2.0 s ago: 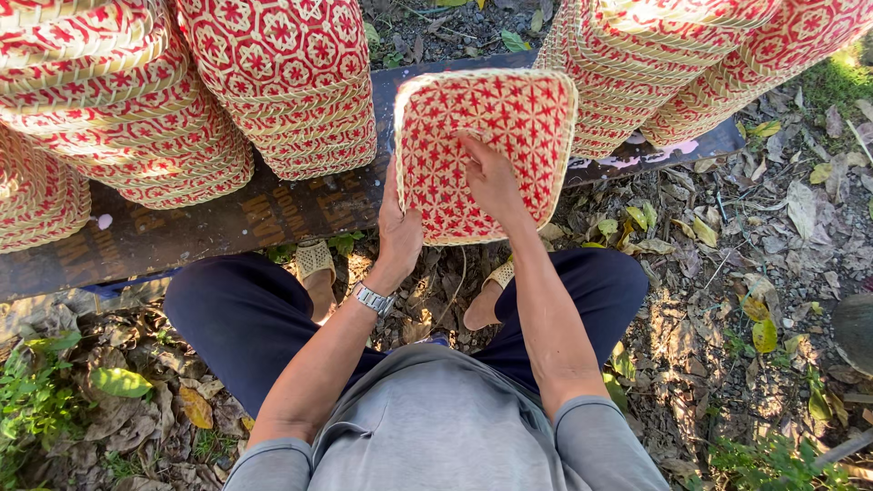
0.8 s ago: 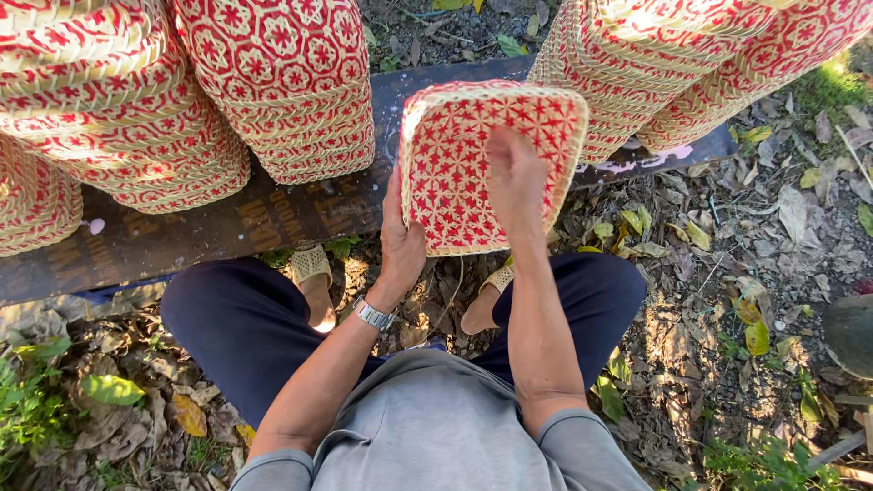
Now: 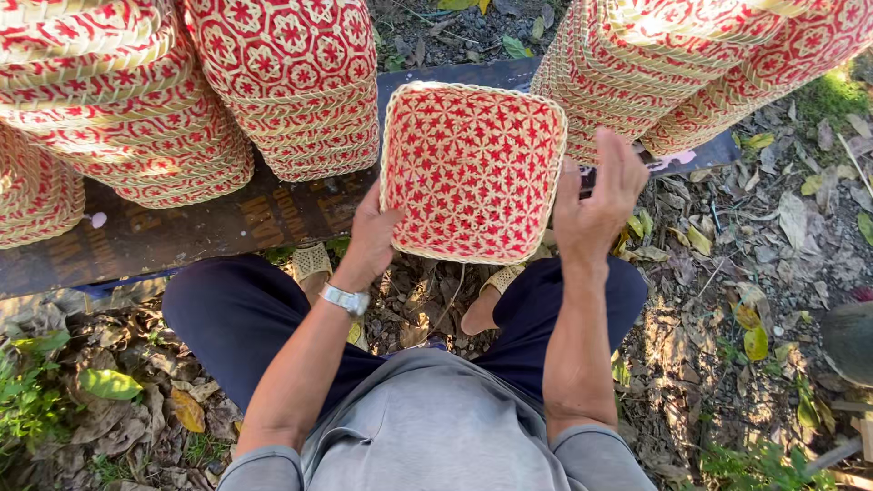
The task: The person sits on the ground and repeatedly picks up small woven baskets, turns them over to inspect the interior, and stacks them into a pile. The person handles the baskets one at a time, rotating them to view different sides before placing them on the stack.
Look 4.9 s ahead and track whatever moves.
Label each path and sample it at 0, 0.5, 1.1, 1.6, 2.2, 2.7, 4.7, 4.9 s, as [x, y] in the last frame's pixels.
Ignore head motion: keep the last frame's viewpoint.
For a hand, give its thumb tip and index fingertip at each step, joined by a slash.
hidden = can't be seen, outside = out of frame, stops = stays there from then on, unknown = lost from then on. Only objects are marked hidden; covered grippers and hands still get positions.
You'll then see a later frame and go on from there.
red and cream woven basket: [472, 173] [460, 148] [468, 186] [469, 182] [469, 174] [478, 162] [264, 15] [264, 15]
stack of woven baskets: [297, 104] [297, 104] [297, 104] [297, 104] [297, 104] [297, 104] [297, 104] [306, 121]
left hand: [406, 210]/[396, 173] [428, 217]/[404, 176] [385, 187]/[397, 159] [383, 183]/[393, 157] [366, 183]/[404, 175] [384, 186]/[425, 187] [201, 143]/[215, 138] [209, 153]/[231, 156]
right hand: [570, 162]/[594, 132] [520, 201]/[545, 171] [556, 184]/[546, 152] [582, 192]/[549, 151] [535, 187]/[511, 172] [562, 163]/[543, 161] outside [384, 35]/[387, 52]

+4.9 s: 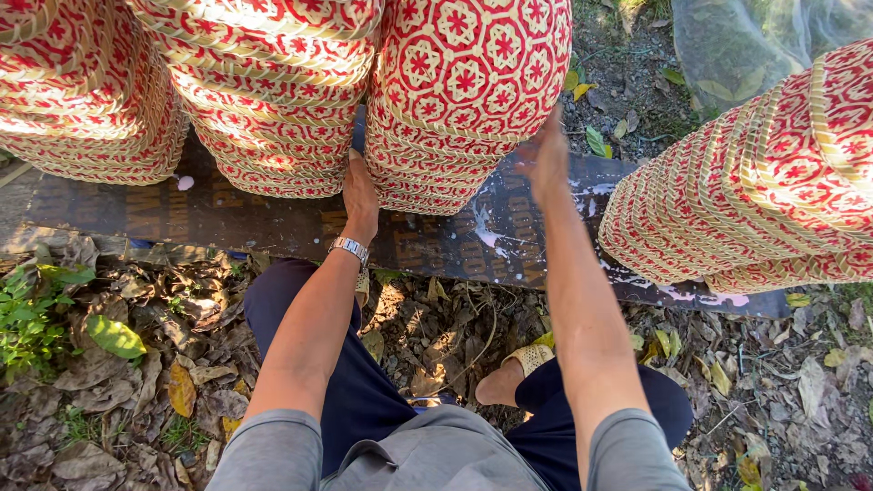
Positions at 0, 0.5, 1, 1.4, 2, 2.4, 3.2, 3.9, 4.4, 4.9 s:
red and cream woven basket: [472, 63] [475, 88] [494, 86] [500, 77] [491, 70] [501, 77] stops
stack of woven baskets: [442, 150] [444, 160] [457, 163] [465, 167] [461, 160] stops
red and cream woven basket: [846, 116] [846, 116] [846, 116] [846, 116] [846, 116] [846, 116] outside [740, 193] [625, 221] [615, 250]
left hand: [351, 151]/[357, 155] [364, 154]/[376, 159] [377, 154]/[384, 155] [432, 139]/[397, 84] [417, 114]/[386, 65] [430, 121]/[389, 73] [514, 256]/[539, 228] [552, 243]/[559, 218] [533, 218]/[558, 214] [520, 230]/[543, 229]
right hand: [560, 108]/[542, 116] [520, 151]/[501, 150] [569, 150]/[559, 144] [549, 123]/[597, 71] [536, 113]/[594, 61] [565, 146]/[607, 106] outside unknown

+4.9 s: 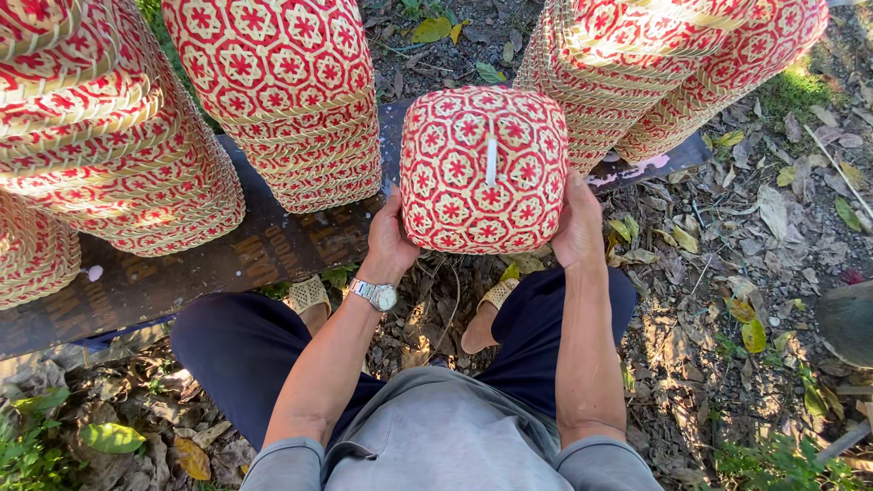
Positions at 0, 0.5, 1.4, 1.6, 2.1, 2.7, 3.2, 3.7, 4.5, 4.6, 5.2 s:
red and cream woven basket: [484, 169] [521, 159] [491, 170] [480, 170] [487, 177] [474, 182] [488, 178] [475, 195] [455, 181] stops
left hand: [393, 189]/[415, 179] [397, 190]/[391, 177] [432, 230]/[404, 182] [431, 225]/[404, 183] [431, 230]/[408, 190] [424, 235]/[403, 199] [419, 224]/[385, 183] [414, 232]/[393, 176] [402, 224]/[378, 184] [402, 233]/[377, 186] [402, 233]/[377, 184]
right hand: [578, 177]/[558, 165] [567, 187]/[576, 169] [471, 194]/[461, 167] [456, 192]/[446, 164] [481, 179]/[472, 151] [483, 189]/[485, 174] [555, 169]/[564, 148] [482, 195]/[478, 177] [466, 187]/[457, 165] [489, 174]/[481, 155] [482, 170]/[477, 164]

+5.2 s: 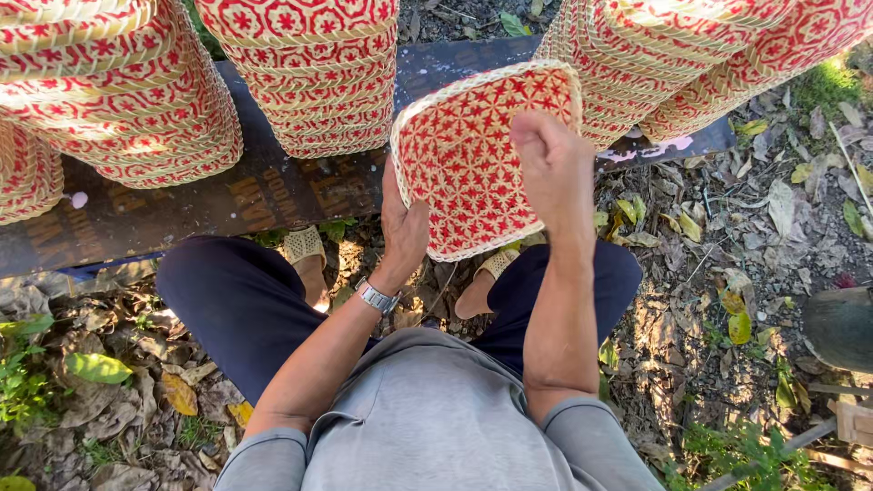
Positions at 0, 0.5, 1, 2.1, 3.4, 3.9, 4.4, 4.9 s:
red and cream woven basket: [484, 160] [480, 163] [476, 155] [479, 181] [482, 150] [499, 157] [490, 174] [470, 158]
left hand: [420, 204]/[398, 148] [420, 207]/[395, 155] [422, 214]/[397, 160] [423, 206]/[421, 167] [390, 157]/[429, 153] [402, 163]/[446, 159] [401, 175]/[441, 164] [376, 155]/[403, 138]
right hand: [515, 145]/[509, 137] [500, 151]/[494, 135] [457, 166]/[450, 137] [528, 161]/[527, 139] [584, 172]/[560, 157] [562, 164]/[541, 148] [598, 147]/[594, 136] [597, 165]/[604, 143]

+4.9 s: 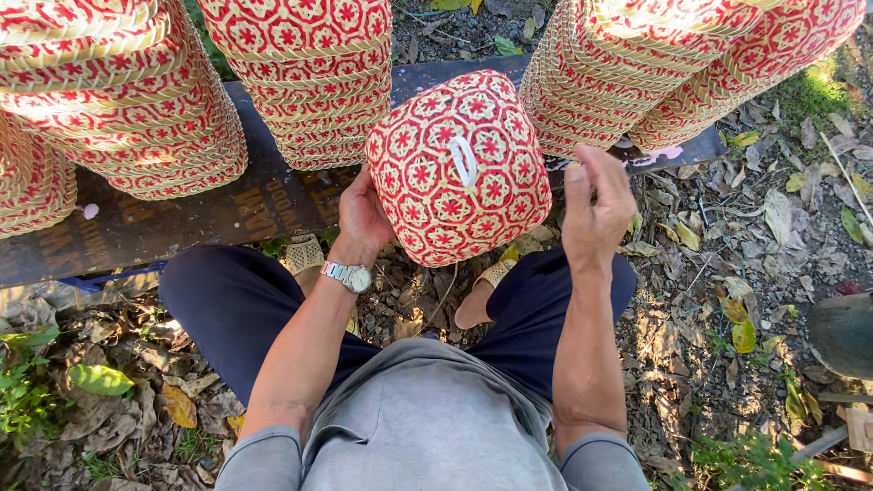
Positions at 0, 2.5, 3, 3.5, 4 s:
red and cream woven basket: [458, 166] hidden hidden outside outside
left hand: [368, 164]/[393, 148] [365, 214]/[362, 194] [366, 212]/[363, 196] [366, 212]/[362, 195] [370, 219]/[362, 204]

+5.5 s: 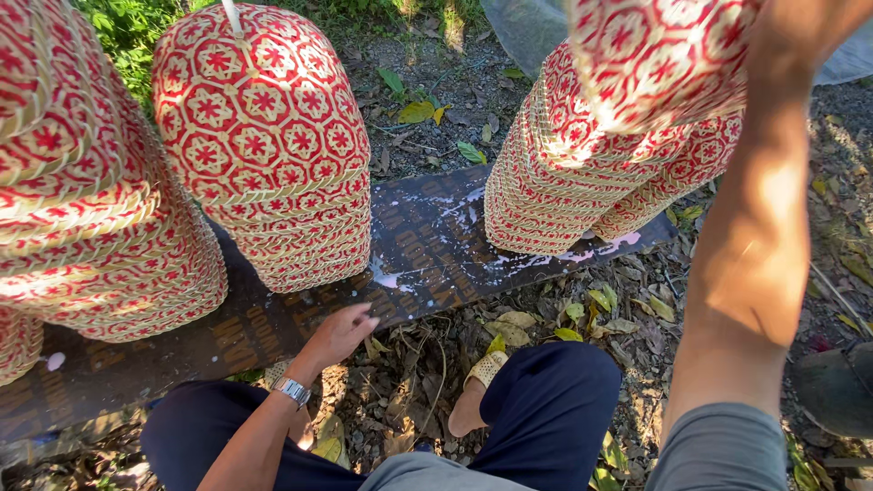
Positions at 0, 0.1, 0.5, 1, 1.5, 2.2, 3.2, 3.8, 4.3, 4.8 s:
red and cream woven basket: hidden hidden [465, 228] [468, 242] [501, 226] [487, 244] [470, 255] [474, 249] [458, 259] [477, 240]
left hand: [376, 321]/[368, 305] [387, 301]/[386, 287] [378, 229]/[408, 205] [372, 224]/[410, 212] [395, 257]/[399, 244] [428, 304]/[401, 253] [424, 311]/[401, 271] [425, 315]/[407, 274] [417, 312]/[396, 274] [417, 312]/[379, 268]

